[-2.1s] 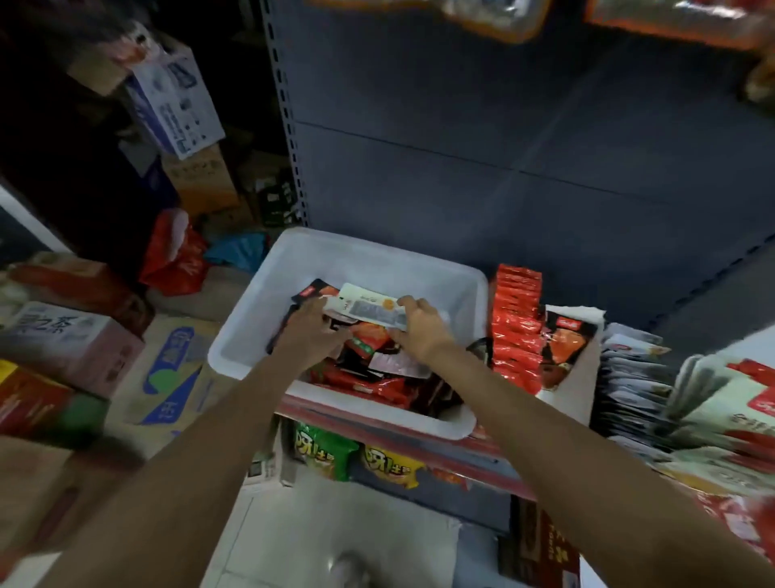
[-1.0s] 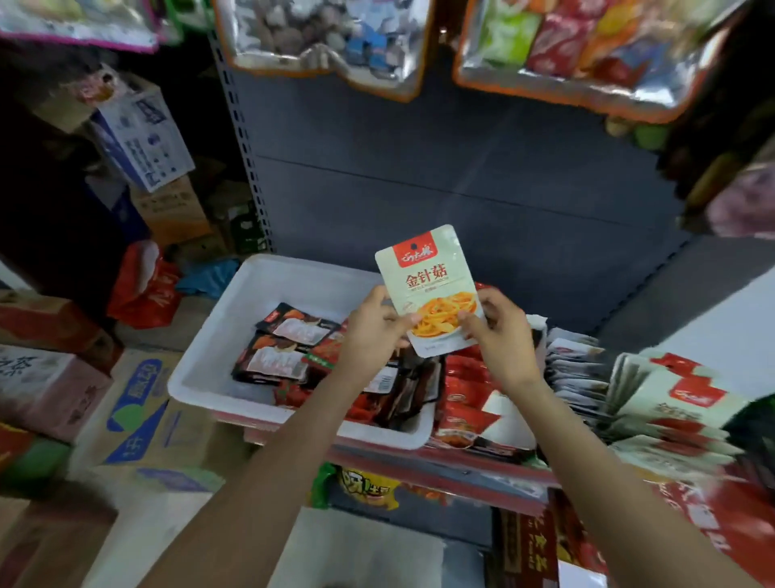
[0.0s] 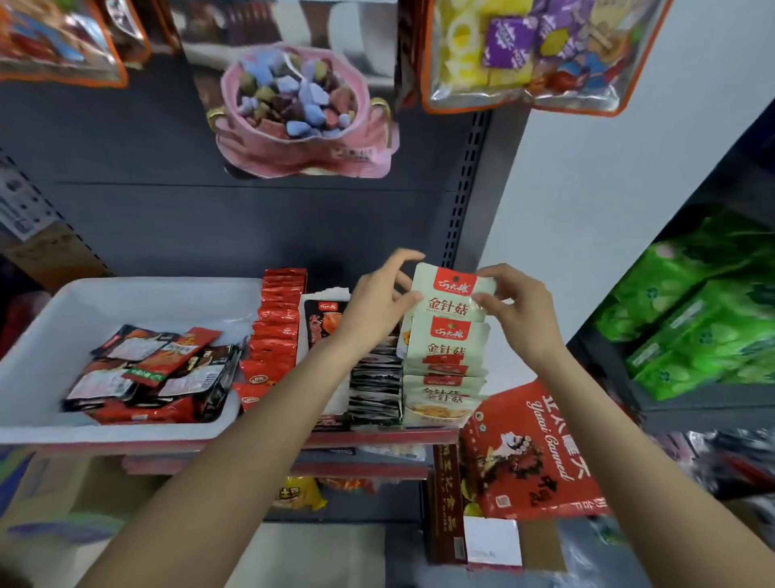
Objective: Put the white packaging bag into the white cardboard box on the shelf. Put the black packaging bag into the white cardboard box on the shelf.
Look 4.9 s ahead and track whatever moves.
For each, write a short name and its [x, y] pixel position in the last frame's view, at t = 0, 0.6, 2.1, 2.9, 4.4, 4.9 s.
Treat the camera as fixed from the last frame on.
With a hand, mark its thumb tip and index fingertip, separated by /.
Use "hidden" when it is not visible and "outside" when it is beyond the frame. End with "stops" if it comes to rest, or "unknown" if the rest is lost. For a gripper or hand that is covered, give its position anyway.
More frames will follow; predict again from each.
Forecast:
white enoki mushroom snack bag: [451, 302] [455, 317] hidden [435, 305] stops
red snack packet: [171, 356] [171, 356] [189, 350] [307, 251] [291, 308] hidden
left hand: [422, 292]/[423, 258] [443, 309]/[446, 297] [149, 380]/[164, 358] [253, 300]/[270, 259] [227, 323]/[262, 311] unknown
right hand: [477, 290]/[472, 280] [480, 306]/[471, 311] [178, 359]/[200, 336] [293, 246]/[297, 244] [287, 286]/[285, 299] [158, 359]/[158, 339]

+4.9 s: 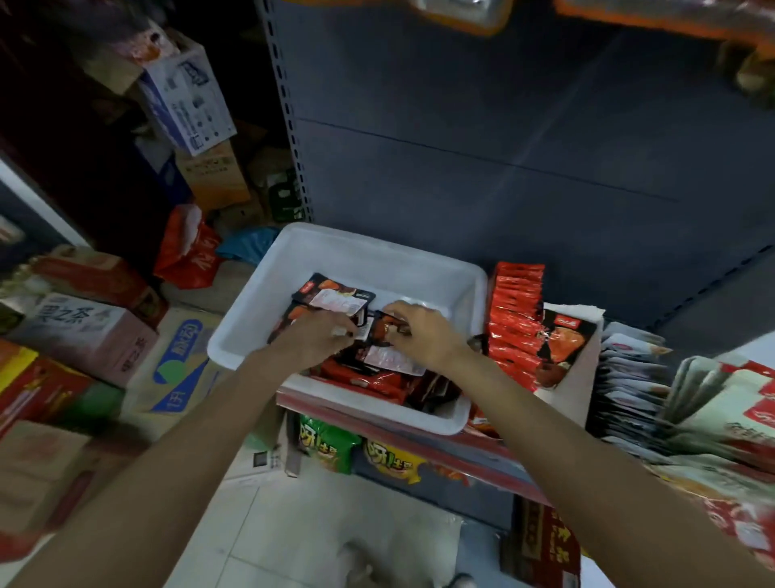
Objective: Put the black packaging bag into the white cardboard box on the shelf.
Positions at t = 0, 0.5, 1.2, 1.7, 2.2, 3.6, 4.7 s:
red snack packet: [363, 378] [361, 363] [531, 246] [559, 246] [525, 286] hidden hidden
red snack packet: hidden hidden [386, 389] [386, 389] [386, 389] [357, 370] [572, 240]
right hand: [389, 333]/[385, 309] [381, 351]/[378, 358] [570, 237]/[571, 239] [600, 233]/[596, 238] [541, 282]/[532, 282] [384, 350]/[380, 357] [607, 229]/[603, 227]

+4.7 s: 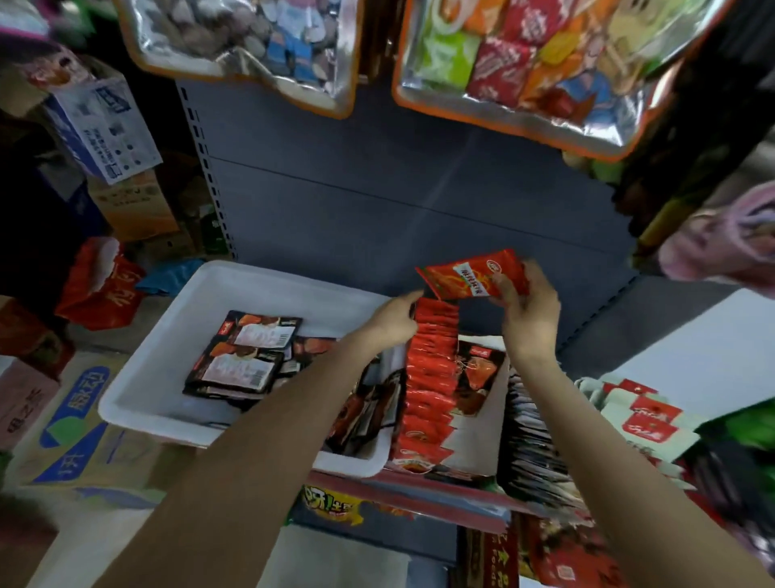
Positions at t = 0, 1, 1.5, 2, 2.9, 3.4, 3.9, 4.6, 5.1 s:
red snack packet: [475, 278] [443, 307] [437, 308] [437, 308] [437, 308] [437, 308] hidden hidden hidden
red snack packet: hidden hidden hidden hidden [273, 392] [342, 338] [480, 284] [440, 307] [424, 307]
left hand: [422, 320]/[427, 292] [383, 337]/[421, 323] [314, 345]/[326, 334] [246, 413]/[254, 394] [249, 359]/[249, 367] [307, 318]/[301, 334] [421, 323]/[429, 307] [385, 339]/[421, 318] [359, 344]/[379, 331]
right hand: [500, 268]/[498, 266] [456, 296]/[449, 287] [375, 324]/[365, 312] [279, 435]/[281, 421] [276, 390]/[279, 403] [354, 325]/[355, 324] [499, 264]/[499, 265] [453, 290]/[444, 285] [432, 300]/[419, 295]

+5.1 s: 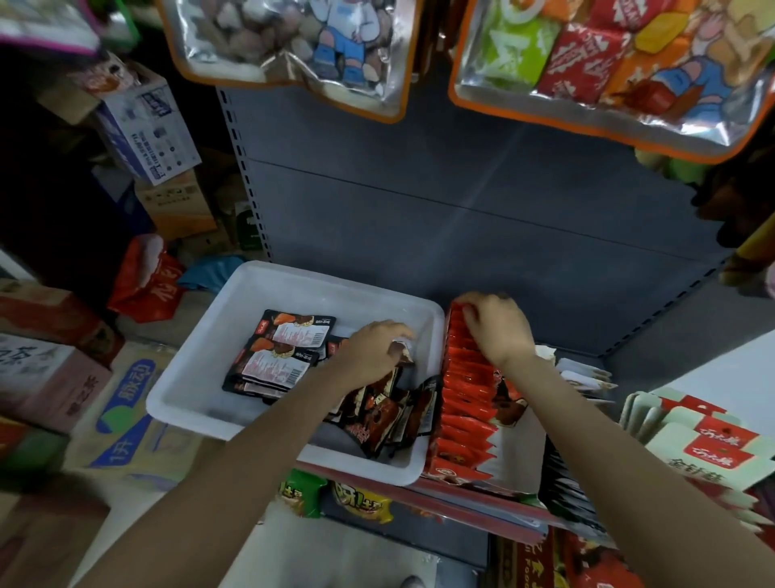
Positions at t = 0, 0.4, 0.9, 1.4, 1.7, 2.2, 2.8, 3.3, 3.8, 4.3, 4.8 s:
black snack packet: [352, 351] [352, 351] [325, 353] [350, 334] [460, 326] [549, 362] [522, 387] [514, 389] stops
black snack packet: [271, 367] [271, 367] [271, 367] [271, 367] [271, 367] [271, 367] [271, 367] [271, 367] [271, 367] [282, 379] [331, 325]
right hand: [469, 304]/[455, 298] [357, 354]/[367, 321] [347, 358]/[332, 335] [368, 333]/[366, 328] [490, 333]/[499, 315] [564, 353]/[570, 334] [553, 359]/[541, 354] [428, 346]/[422, 331] [328, 398]/[337, 354] [326, 403]/[333, 357] [354, 349]/[356, 342]

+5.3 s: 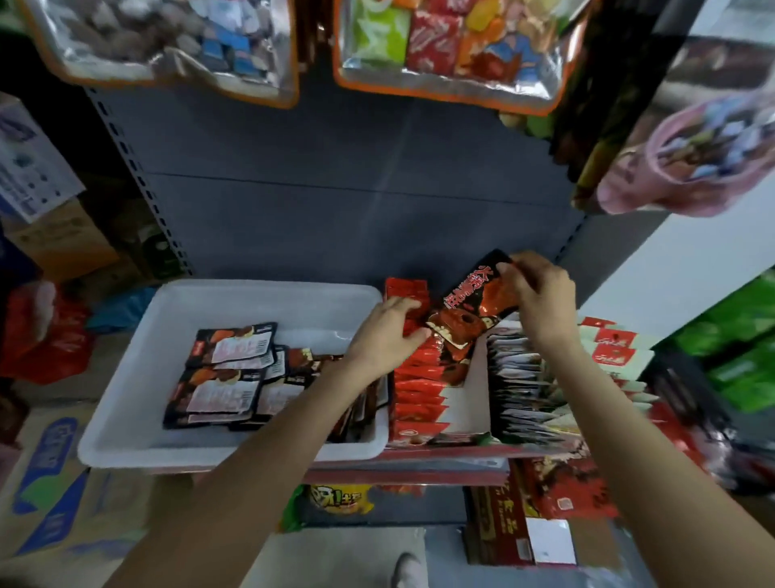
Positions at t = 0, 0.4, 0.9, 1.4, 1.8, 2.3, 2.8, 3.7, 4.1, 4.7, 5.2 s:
black snack packet: [475, 301] [477, 314] [458, 340] [454, 353] [458, 347] [458, 347] [458, 347] [458, 347] hidden hidden hidden
black snack packet: [232, 346] [232, 346] [232, 346] [232, 346] [232, 346] [232, 351] [249, 357] [402, 313] [469, 328] [472, 340] [456, 352]
left hand: [431, 327]/[417, 294] [451, 386]/[432, 303] [451, 387]/[434, 306] [411, 335]/[404, 306] [253, 353]/[253, 338] [245, 404]/[211, 349] [242, 381]/[219, 334] [366, 312]/[361, 302] [470, 301]/[469, 288] [440, 376]/[424, 300] [443, 373]/[423, 301]
right hand: [501, 261]/[498, 265] [473, 276]/[471, 273] [462, 309]/[452, 306] [451, 315]/[444, 309] [287, 349]/[286, 320] [253, 377]/[260, 361] [250, 333]/[256, 343] [436, 302]/[443, 290] [473, 328]/[476, 320] [481, 312]/[475, 306] [472, 331]/[460, 320]

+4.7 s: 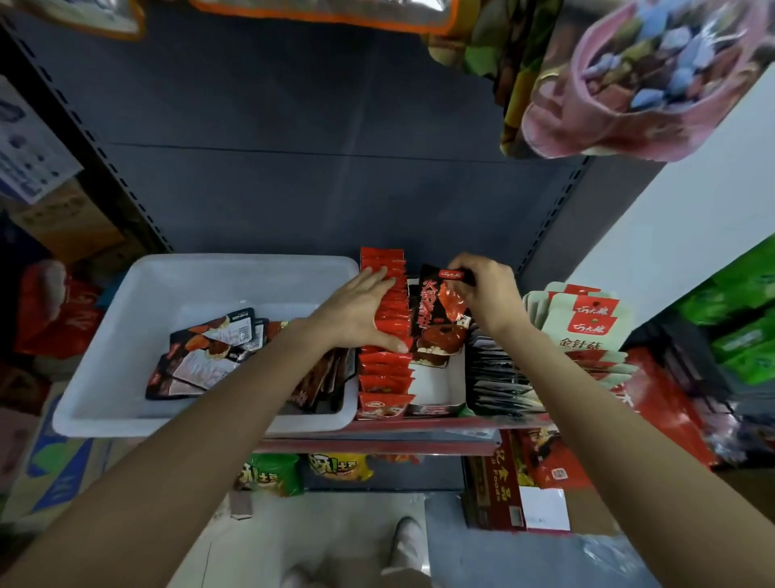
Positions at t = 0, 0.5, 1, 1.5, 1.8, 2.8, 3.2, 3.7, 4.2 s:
black snack packet: [443, 310] [429, 323] [432, 317] [432, 317] [432, 317] [432, 317] [432, 317] hidden hidden
black snack packet: [197, 366] [197, 366] [197, 366] [206, 370] [214, 370] [306, 270] [442, 259] [432, 313] [425, 331]
left hand: [407, 348]/[395, 270] [411, 345]/[394, 271] [222, 359]/[220, 336] [208, 375]/[207, 370] [221, 391]/[219, 365] [274, 303]/[269, 298] [400, 370]/[391, 277] [396, 375]/[395, 285] [353, 319]/[346, 288]
right hand: [452, 281]/[445, 275] [444, 302]/[433, 290] [275, 328]/[264, 306] [258, 397]/[248, 339] [253, 398]/[245, 342] [348, 264]/[353, 263] [477, 242]/[476, 232] [446, 293]/[441, 292] [429, 304]/[420, 285]

